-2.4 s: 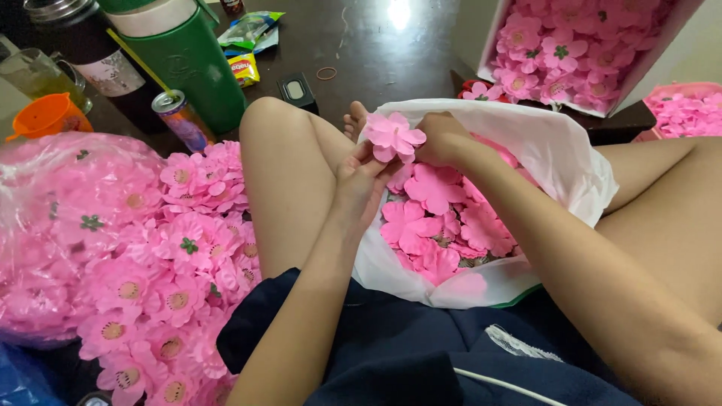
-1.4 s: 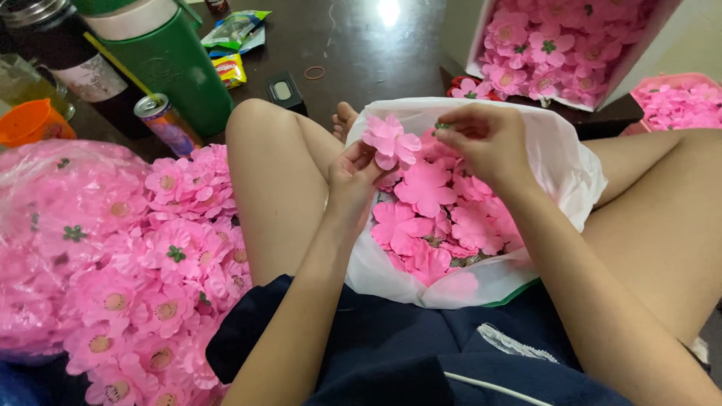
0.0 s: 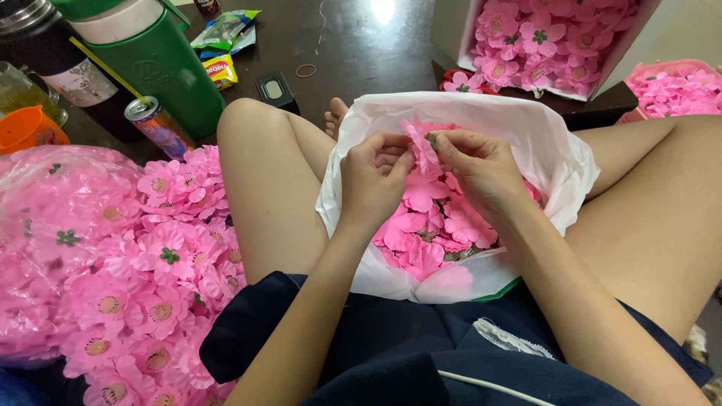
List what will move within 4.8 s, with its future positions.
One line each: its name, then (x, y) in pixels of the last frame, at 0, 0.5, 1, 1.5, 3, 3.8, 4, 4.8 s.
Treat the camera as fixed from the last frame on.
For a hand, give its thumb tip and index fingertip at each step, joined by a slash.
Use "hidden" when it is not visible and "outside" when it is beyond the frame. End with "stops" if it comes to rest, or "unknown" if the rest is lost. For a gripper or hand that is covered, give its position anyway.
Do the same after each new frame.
pink fabric flower: (420, 148) (418, 154) (430, 160) (426, 161) (434, 160) (440, 163) (440, 164) (431, 158)
left hand: (411, 154)/(410, 142) (411, 163)/(413, 149) (412, 181)/(416, 169) (420, 173)/(417, 195) (421, 177)/(430, 186) (421, 191)/(427, 189) (422, 193)/(427, 188) (420, 172)/(424, 173)
right hand: (432, 136)/(428, 133) (434, 147)/(432, 142) (440, 154)/(441, 158) (430, 166)/(431, 160) (440, 171)/(437, 156) (448, 167)/(447, 163) (452, 169)/(446, 163) (438, 164)/(434, 150)

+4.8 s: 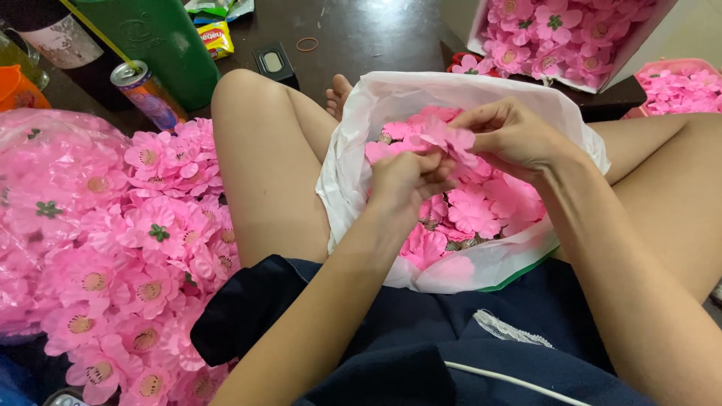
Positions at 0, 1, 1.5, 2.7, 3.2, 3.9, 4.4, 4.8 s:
pink fabric flower: (447, 140) (462, 146) (450, 146) (464, 137) (455, 157) (447, 150) stops
left hand: (434, 155)/(437, 157) (454, 158)/(445, 186) (438, 167)/(449, 176) (430, 123)/(443, 168) (427, 143)/(425, 147) (419, 140)/(418, 147) stops
right hand: (454, 147)/(451, 131) (469, 150)/(465, 141) (451, 149)/(452, 142) (458, 148)/(467, 141) (451, 156)/(459, 163) (447, 148)/(454, 154) (439, 152)/(450, 160) (440, 150)/(451, 157)

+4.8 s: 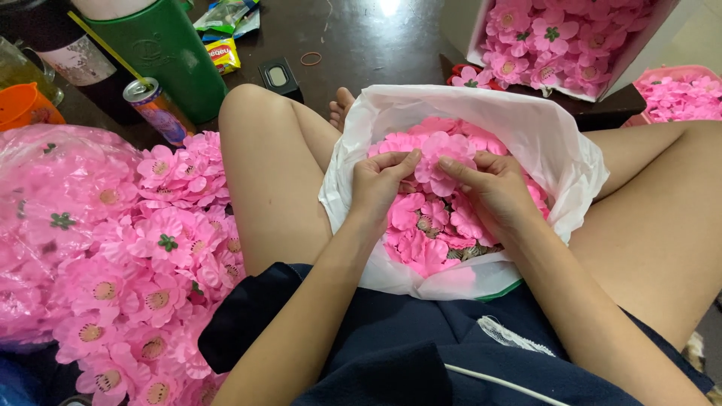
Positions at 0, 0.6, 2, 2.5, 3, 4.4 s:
pink fabric flower: (442, 161) (442, 163) (441, 163) (469, 141) hidden hidden
left hand: (418, 151)/(416, 160) (418, 152)/(417, 160) (416, 151)/(416, 161) (409, 148)/(414, 158) (411, 159)/(421, 154) (398, 163)/(399, 141)
right hand: (439, 161)/(449, 167) (441, 160)/(448, 167) (447, 166)/(451, 163) (460, 132)/(473, 141) (398, 116)/(383, 117) (446, 195)/(447, 182)

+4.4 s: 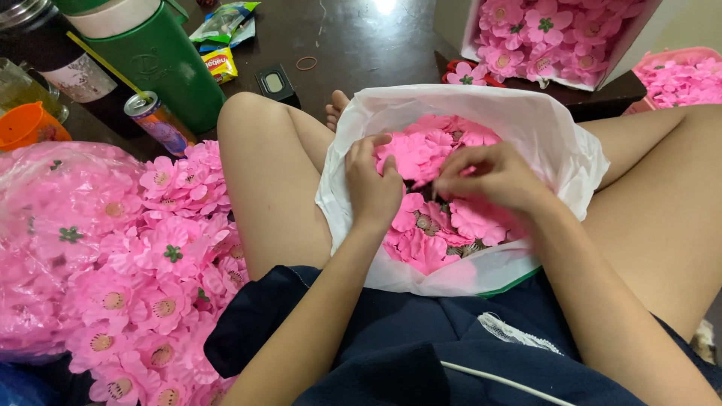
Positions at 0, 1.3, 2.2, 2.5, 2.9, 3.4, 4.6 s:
pink flower with stamen center: (435, 188) (451, 146) (440, 170) (435, 161) (424, 160) (437, 156) (430, 160)
left hand: (392, 163)/(392, 142) (425, 159)/(419, 163) (420, 147)/(414, 152) (404, 138)/(402, 148) (403, 157)/(397, 174) (411, 144)/(411, 160) (422, 155)/(416, 146)
right hand: (440, 193)/(441, 180) (455, 146)/(457, 141) (441, 166)/(442, 173) (435, 159)/(436, 170) (434, 169)/(433, 157) (443, 162)/(440, 143) (433, 164)/(438, 161)

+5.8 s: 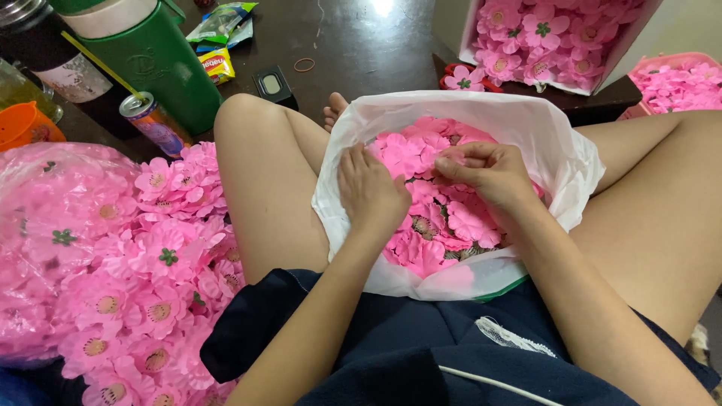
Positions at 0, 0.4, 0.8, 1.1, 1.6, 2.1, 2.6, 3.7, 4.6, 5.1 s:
pink flower with stamen center: (449, 158) (454, 154) (452, 145) (462, 138) (466, 138) (459, 139) (456, 141) (450, 147) (421, 165) (424, 163)
pink fabric petal layer: hidden hidden hidden hidden hidden (416, 166) (420, 167) (396, 142) (412, 161) (418, 160)
left hand: (399, 180)/(371, 154) (395, 153)/(372, 140) (416, 155)/(395, 142) (446, 181)/(428, 174) (406, 170)/(394, 146) (409, 144)/(393, 182) (421, 153)/(399, 181) (388, 149)/(386, 141) (406, 166)/(418, 147) (406, 168)/(418, 148)
right hand: (439, 165)/(444, 157) (440, 162)/(446, 153) (437, 157)/(448, 137) (451, 141)/(460, 129) (456, 145)/(462, 136) (453, 141)/(458, 135) (442, 157)/(456, 132) (443, 147)/(440, 127) (418, 179)/(431, 159) (422, 174)/(436, 160)

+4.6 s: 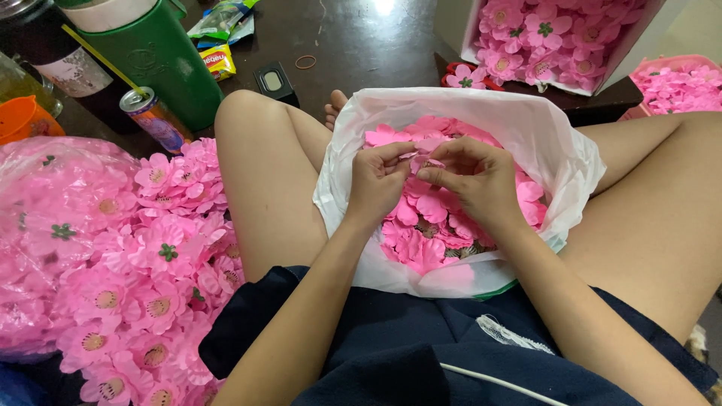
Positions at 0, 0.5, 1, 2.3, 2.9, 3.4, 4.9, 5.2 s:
pink flower with stamen center: (424, 161) (426, 159) (430, 160) (458, 146) (466, 143) (468, 143) (466, 142) (506, 127)
pink fabric petal layer: (415, 157) (421, 156) (428, 156) (456, 146) (465, 141) (467, 140) (466, 140) (505, 126)
left hand: (409, 162)/(421, 142) (409, 163)/(421, 144) (409, 166)/(423, 147) (438, 200)/(424, 154) (423, 167)/(418, 165) (411, 157)/(409, 157) (427, 154)/(409, 181) (430, 164)/(412, 176)
right hand: (420, 175)/(434, 155) (424, 170)/(439, 156) (414, 174)/(428, 145) (448, 144)/(459, 138) (452, 143)/(467, 133) (451, 152)/(468, 128) (440, 155)/(468, 124) (474, 133)/(509, 116)

